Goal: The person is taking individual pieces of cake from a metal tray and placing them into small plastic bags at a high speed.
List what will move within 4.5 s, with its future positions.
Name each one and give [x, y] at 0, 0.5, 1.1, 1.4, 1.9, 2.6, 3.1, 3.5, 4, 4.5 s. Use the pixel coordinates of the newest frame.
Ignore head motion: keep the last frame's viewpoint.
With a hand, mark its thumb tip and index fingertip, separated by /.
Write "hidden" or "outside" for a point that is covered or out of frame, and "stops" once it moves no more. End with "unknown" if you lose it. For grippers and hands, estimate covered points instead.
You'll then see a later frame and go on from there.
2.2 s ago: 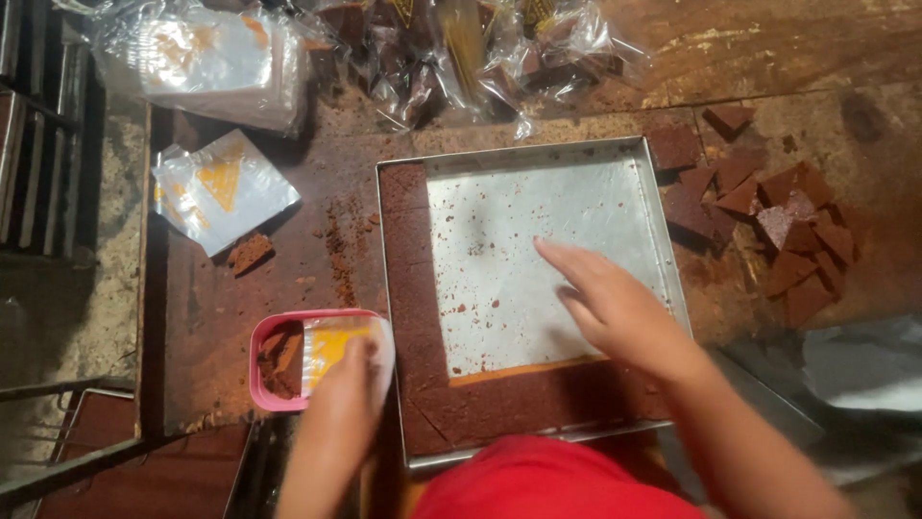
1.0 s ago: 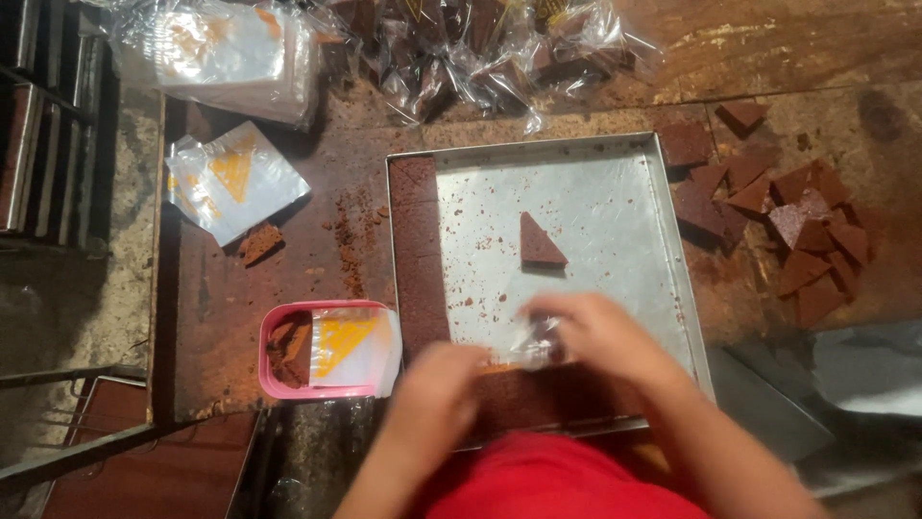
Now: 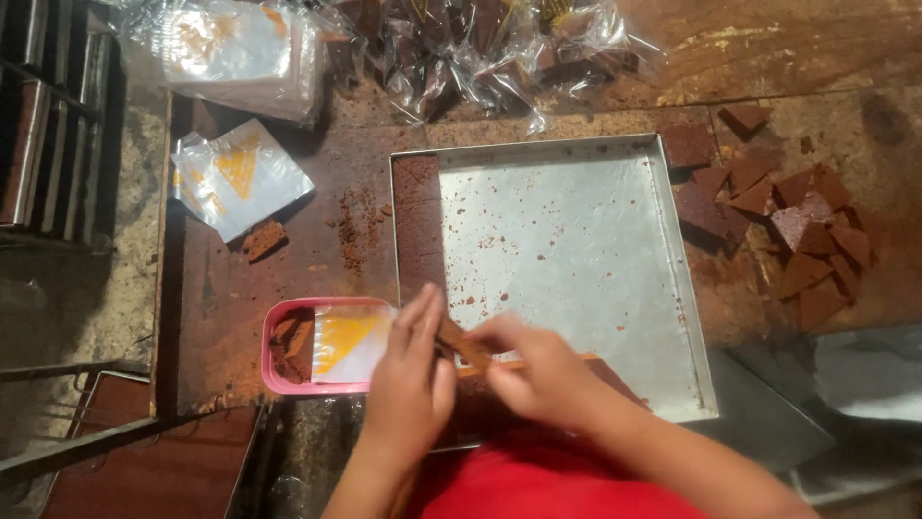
brown cake piece: [462, 343] [471, 315] hidden hidden hidden hidden hidden hidden hidden hidden
brown cake piece: hidden hidden [625, 377] [532, 314] hidden hidden hidden hidden hidden hidden
brown cake piece: hidden hidden [583, 383] [585, 371] [587, 350] [591, 319] [478, 325] hidden hidden hidden
brown cake piece: hidden hidden hidden hidden hidden [578, 407] [578, 407] [578, 407] [577, 310] [507, 355]
small plastic bag with yellow print: [429, 324] [475, 320] hidden hidden hidden hidden hidden hidden hidden hidden
small plastic bag with yellow print: [349, 345] [349, 345] [357, 337] [394, 324] [511, 301] hidden hidden hidden hidden hidden
small plastic bag with yellow print: hidden hidden hidden hidden [347, 348] [357, 336] [482, 330] hidden hidden hidden
small plastic bag with yellow print: hidden hidden hidden hidden hidden hidden [355, 351] [357, 341] [356, 338] [510, 362]
left hand: [428, 361]/[430, 298] [488, 397]/[512, 343] [355, 375]/[362, 357] [415, 359]/[427, 311] [442, 374]/[460, 342] [374, 367]/[383, 337] [483, 388]/[501, 344] [374, 383]/[376, 375] [367, 368]/[382, 337] [494, 416]/[518, 374]
right hand: [485, 373]/[469, 348] [511, 351]/[500, 330] [616, 412]/[604, 363] [576, 341]/[555, 313] [542, 359]/[522, 339] [598, 354]/[598, 325] [504, 352]/[492, 317] [592, 311]/[587, 275] [589, 346]/[579, 321] [524, 342]/[507, 309]

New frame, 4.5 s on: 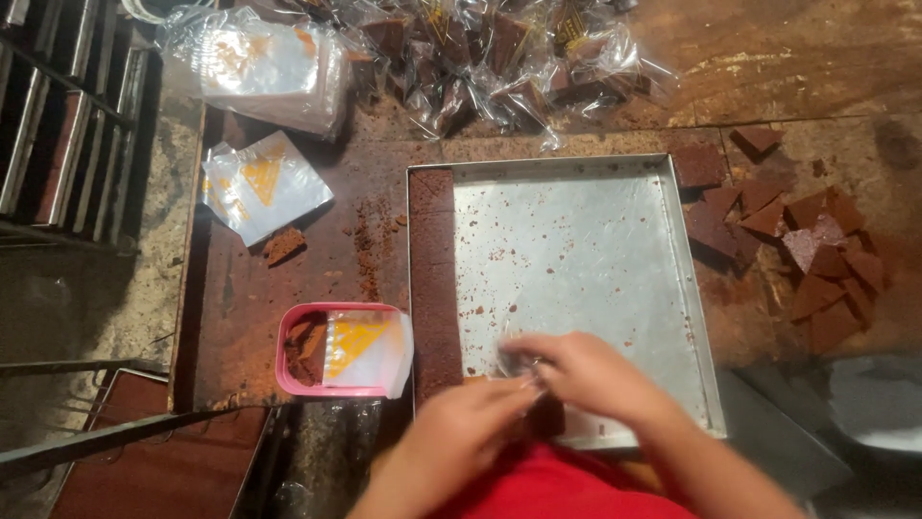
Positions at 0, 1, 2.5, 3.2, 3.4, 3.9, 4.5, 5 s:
brown cake piece: hidden hidden hidden [485, 393] [502, 340] [506, 355] hidden hidden
brown cake piece: hidden hidden hidden hidden [476, 424] [477, 393] [479, 356] [453, 306]
small plastic bag with yellow print: hidden hidden [360, 350] [363, 340] [363, 340] [498, 356] hidden hidden
small plastic bag with yellow print: hidden hidden hidden hidden hidden [360, 350] [364, 338] [451, 308]
left hand: [501, 421]/[525, 381] [388, 372]/[392, 322] [459, 382]/[473, 330] [387, 374]/[393, 363] [388, 372]/[399, 330] [455, 399]/[477, 368] [382, 366]/[390, 345] [451, 379]/[459, 340]
right hand: [532, 351]/[517, 318] [548, 348]/[545, 323] [498, 389]/[467, 347] [488, 425]/[505, 396] [509, 373]/[513, 346] [517, 370]/[486, 355] [486, 392]/[466, 356] [478, 317]/[437, 290]

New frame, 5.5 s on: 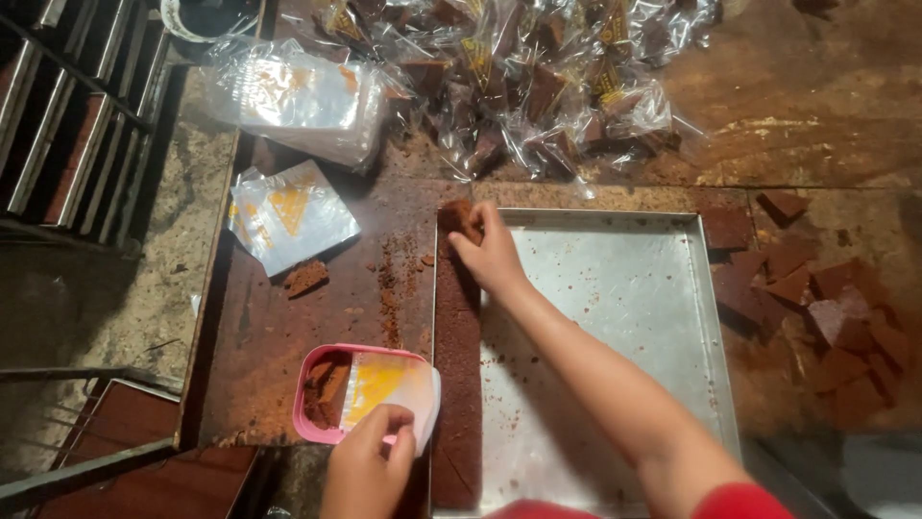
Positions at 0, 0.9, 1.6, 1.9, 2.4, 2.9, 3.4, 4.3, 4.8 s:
brown cake piece: [458, 219] [414, 256] [405, 308] [424, 369] hidden hidden hidden hidden hidden
brown cake piece: hidden hidden hidden [466, 275] [463, 276] [434, 394] [474, 343] hidden hidden
brown cake piece: hidden hidden hidden hidden hidden [454, 294] [454, 294] [449, 393] [460, 381]
small plastic bag with yellow print: [390, 392] [389, 393] [397, 393] [433, 364] hidden hidden hidden hidden hidden
small plastic bag with yellow print: hidden hidden hidden [376, 395] [389, 393] [398, 377] [474, 348] hidden hidden
small plastic bag with yellow print: hidden hidden hidden hidden hidden hidden [382, 401] [409, 374] [465, 377]
left hand: [404, 431]/[413, 416] [420, 435]/[409, 440] [385, 418]/[400, 374] [450, 409]/[454, 356] [417, 436]/[409, 442] [421, 418]/[432, 354] [464, 437]/[471, 399] [426, 425]/[431, 357] [489, 457]/[507, 408]
right hand: [454, 237]/[474, 233] [450, 262]/[403, 230] [421, 327]/[426, 293] [476, 404]/[446, 359] [459, 272]/[477, 242] [495, 427]/[449, 394] [497, 357]/[468, 338] [502, 419]/[453, 377] [501, 409]/[508, 420]

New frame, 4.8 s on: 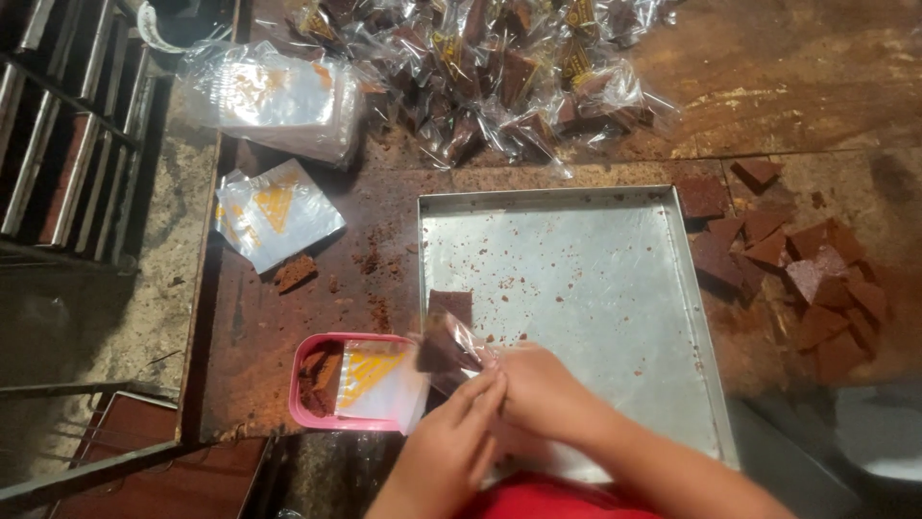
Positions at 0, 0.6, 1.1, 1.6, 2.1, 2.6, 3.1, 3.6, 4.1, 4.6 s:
brown cake piece: [451, 306] [456, 295] [452, 360] hidden hidden hidden hidden hidden hidden hidden
brown cake piece: hidden hidden [585, 352] [580, 356] [433, 358] hidden hidden hidden hidden hidden
brown cake piece: hidden hidden hidden [452, 374] [452, 374] [452, 374] [491, 331] [490, 371] hidden hidden
brown cake piece: hidden hidden hidden hidden hidden hidden hidden [558, 347] [559, 352] [452, 377]
small plastic bag with yellow print: [377, 383] [381, 375] [462, 357] hidden hidden hidden hidden hidden hidden hidden
small plastic bag with yellow print: hidden hidden [378, 382] [385, 375] [437, 356] hidden hidden hidden hidden hidden
small plastic bag with yellow print: hidden hidden hidden hidden [372, 384] [381, 373] [382, 377] [494, 374] hidden hidden
small plastic bag with yellow print: hidden hidden hidden hidden hidden hidden hidden [380, 382] [383, 375] [423, 365]
left hand: [475, 424]/[490, 375] [396, 410]/[405, 391] [474, 409]/[483, 364] [407, 411]/[401, 409] [468, 406]/[472, 354] [405, 415]/[405, 414] [398, 410]/[416, 367] [493, 440]/[505, 401] [396, 410]/[405, 393] [436, 402]/[434, 339]
right hand: [487, 380]/[495, 390] [465, 327]/[469, 300] [490, 407]/[455, 350] [564, 356]/[579, 337] [493, 413]/[466, 379] [473, 343]/[469, 300] [484, 360]/[488, 322] [509, 411]/[482, 353] [551, 359]/[547, 349] [493, 403]/[461, 362]

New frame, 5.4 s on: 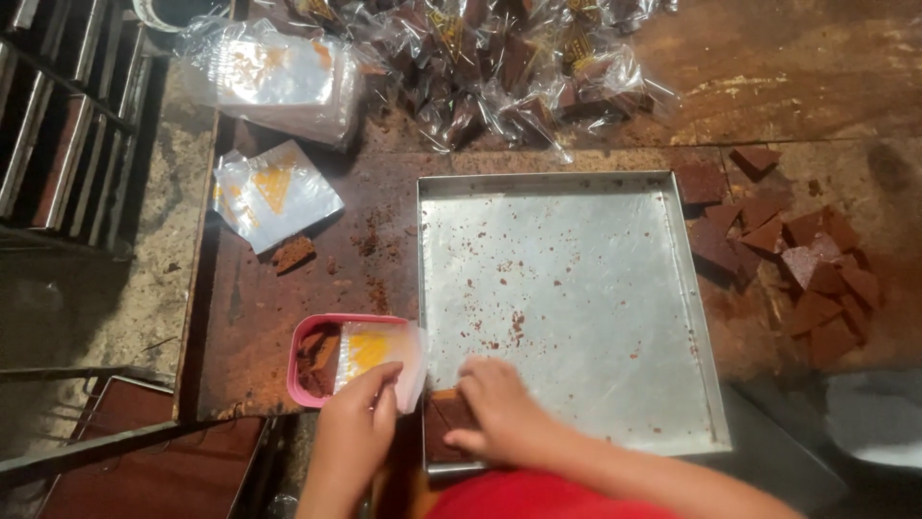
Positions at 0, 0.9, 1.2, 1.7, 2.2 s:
brown cake piece: [438, 443] [438, 443] [441, 437] [462, 405] [465, 350]
small plastic bag with yellow print: hidden [379, 361] [380, 358] [384, 359] [466, 353]
left hand: [391, 386]/[400, 370] [411, 398]/[404, 382] [397, 396]/[406, 384] [392, 399]/[407, 348] [476, 398]/[487, 354]
right hand: [447, 426]/[478, 411] [512, 308]/[505, 255] [446, 445]/[422, 421] [465, 451]/[458, 422] [501, 384]/[485, 349]

